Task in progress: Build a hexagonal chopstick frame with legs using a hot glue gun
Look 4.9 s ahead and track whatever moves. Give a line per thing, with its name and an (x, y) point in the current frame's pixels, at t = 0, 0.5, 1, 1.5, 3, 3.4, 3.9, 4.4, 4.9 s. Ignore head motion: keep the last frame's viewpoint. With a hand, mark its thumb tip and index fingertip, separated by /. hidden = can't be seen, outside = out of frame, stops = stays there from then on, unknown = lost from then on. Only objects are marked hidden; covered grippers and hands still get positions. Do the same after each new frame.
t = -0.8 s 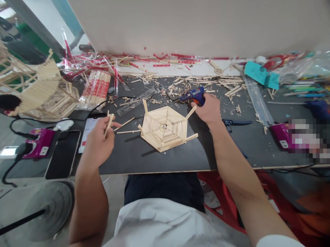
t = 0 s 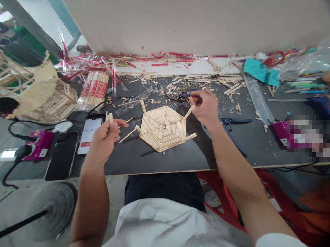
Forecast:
blue hot glue gun: (191, 96) (188, 94) (188, 94) (188, 94) (188, 94) (191, 91) (185, 63) (172, 66) (171, 64)
pair of short chopstick pieces: (118, 112) (130, 95) (172, 75) (162, 76) (147, 76) (148, 76) (145, 79) (151, 85) (150, 87)
right hand: (191, 99)/(189, 97) (197, 92)/(194, 92) (166, 81)/(177, 80) (169, 79)/(172, 75) (190, 95)/(198, 91) (193, 98)/(198, 96) (185, 76)/(189, 77) (170, 79)/(175, 77) (171, 80)/(175, 73)

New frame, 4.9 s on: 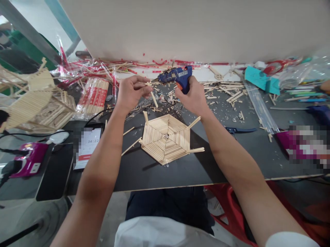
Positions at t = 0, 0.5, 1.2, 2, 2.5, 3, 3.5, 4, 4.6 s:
blue hot glue gun: (178, 75) (177, 76) (177, 76) (177, 77) (175, 78) (177, 80) stops
pair of short chopstick pieces: (153, 95) (154, 97) (154, 94) (152, 92) (151, 91) (150, 90) (152, 92) (150, 91) (147, 89)
left hand: (152, 89)/(149, 83) (153, 90)/(149, 83) (152, 88)/(146, 84) (148, 87)/(142, 82) (149, 84)/(141, 81) (149, 84)/(140, 80) (150, 85)/(143, 81) (147, 86)/(141, 81) (144, 84)/(137, 79)
right hand: (175, 88)/(178, 81) (175, 89)/(176, 82) (175, 89)/(176, 82) (174, 89)/(176, 85) (174, 89)/(177, 86) (170, 92)/(178, 86) (172, 90)/(177, 85) (173, 92)/(177, 85) (178, 93)/(178, 89)

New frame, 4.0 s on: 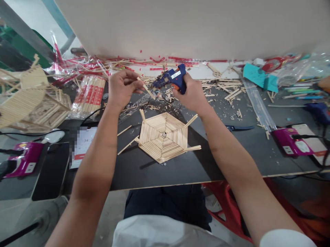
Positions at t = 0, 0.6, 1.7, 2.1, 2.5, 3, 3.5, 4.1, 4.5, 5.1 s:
blue hot glue gun: (173, 77) (173, 79) (182, 99) (182, 99) (182, 99) (183, 98) (175, 80) (164, 87) (160, 88) (158, 93)
pair of short chopstick pieces: (146, 89) (143, 86) (143, 110) (135, 119) stops
long translucent glue stick: (254, 105) (254, 105) (254, 105) (255, 94) (231, 90) (189, 83) (183, 30) (142, 21) (243, 36) (259, 38)
left hand: (144, 83)/(137, 78) (141, 81)/(133, 76) (140, 107)/(135, 104) (131, 115)/(126, 113) (124, 99)/(123, 103) (135, 92)/(133, 93) (142, 86)/(146, 85) (159, 92)/(159, 86) (157, 92)/(159, 86) (158, 95)/(159, 90)
right hand: (170, 90)/(175, 83) (175, 91)/(176, 86) (242, 108)/(254, 106) (251, 114)/(255, 110) unknown

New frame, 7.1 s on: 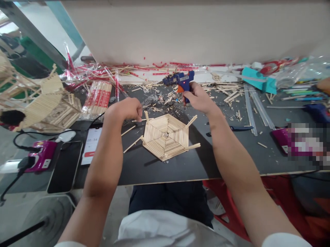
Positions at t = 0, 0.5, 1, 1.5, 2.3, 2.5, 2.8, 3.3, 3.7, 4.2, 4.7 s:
blue hot glue gun: (181, 80) (189, 90) (186, 93) (183, 100) (181, 98) stops
pair of short chopstick pieces: (139, 120) (139, 117) (153, 103) (160, 104) (165, 105) (166, 105) (166, 104) (163, 106) stops
long translucent glue stick: (222, 73) (229, 93) (221, 97) (222, 102) stops
left hand: (138, 120)/(138, 117) (131, 120)/(131, 120) (144, 108)/(142, 107) (149, 107)/(151, 108) (145, 103)/(147, 105) (146, 103)/(147, 104) (151, 108)/(148, 108) (149, 108)/(150, 107) (149, 106)/(150, 107) (156, 113)/(154, 106) (154, 109)/(153, 106)
right hand: (180, 94)/(182, 91) (186, 103)/(189, 100) (183, 106)/(186, 102) (181, 105)/(181, 98) (173, 106)/(173, 104) (175, 105)/(175, 104) (174, 105)/(175, 103) (172, 106)/(173, 105) (171, 107)/(172, 105) (171, 107)/(172, 105) (177, 103)/(177, 101)

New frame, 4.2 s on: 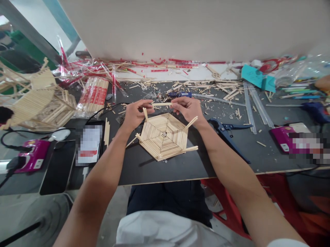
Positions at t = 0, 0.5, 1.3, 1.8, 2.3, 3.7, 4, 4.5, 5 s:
blue hot glue gun: (181, 95) (181, 95) (183, 92) (174, 96) (173, 96) (177, 95) (178, 94) (179, 94) (181, 93)
pair of short chopstick pieces: (162, 104) (161, 102) (158, 103) (152, 104) (152, 104) (154, 103) stops
long translucent glue stick: (220, 99) (220, 99) (220, 87) (211, 86) (210, 86) (213, 84) (214, 84) (215, 82) (219, 81)
left hand: (154, 111)/(153, 103) (152, 106)/(151, 103) (154, 107)/(151, 104) (153, 107)/(151, 104) (153, 107)/(150, 103) (150, 106)/(148, 102) (151, 106)/(148, 102) (151, 104)/(147, 102) (148, 103)/(146, 101)
right hand: (170, 105)/(171, 103) (176, 100)/(176, 99) (173, 104)/(181, 98) (171, 107)/(176, 103) (172, 107)/(175, 103) (177, 105)/(178, 102) (178, 105)/(179, 101) (179, 104)/(181, 103) (182, 104)/(184, 102)

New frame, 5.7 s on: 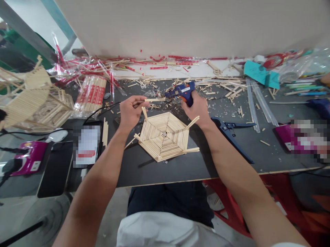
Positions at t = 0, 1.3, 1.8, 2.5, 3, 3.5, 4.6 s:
blue hot glue gun: (184, 91) (186, 89) (184, 91) (184, 91) (186, 91) (183, 96) (187, 96)
pair of short chopstick pieces: (155, 99) (155, 100) (154, 100) (153, 99) (153, 100) (154, 100) (125, 78)
long translucent glue stick: (224, 80) (227, 80) (224, 80) (224, 79) (226, 80) (230, 93) (221, 98)
left hand: (148, 103)/(146, 100) (148, 103)/(146, 100) (148, 103)/(146, 100) (147, 102)/(145, 99) (147, 102)/(145, 100) (147, 102)/(145, 99) (118, 84)/(112, 81)
right hand: (182, 102)/(185, 100) (182, 101)/(186, 96) (183, 102)/(185, 98) (184, 102)/(185, 98) (188, 101)/(188, 99) (189, 96)/(190, 95) (132, 119)/(136, 121)

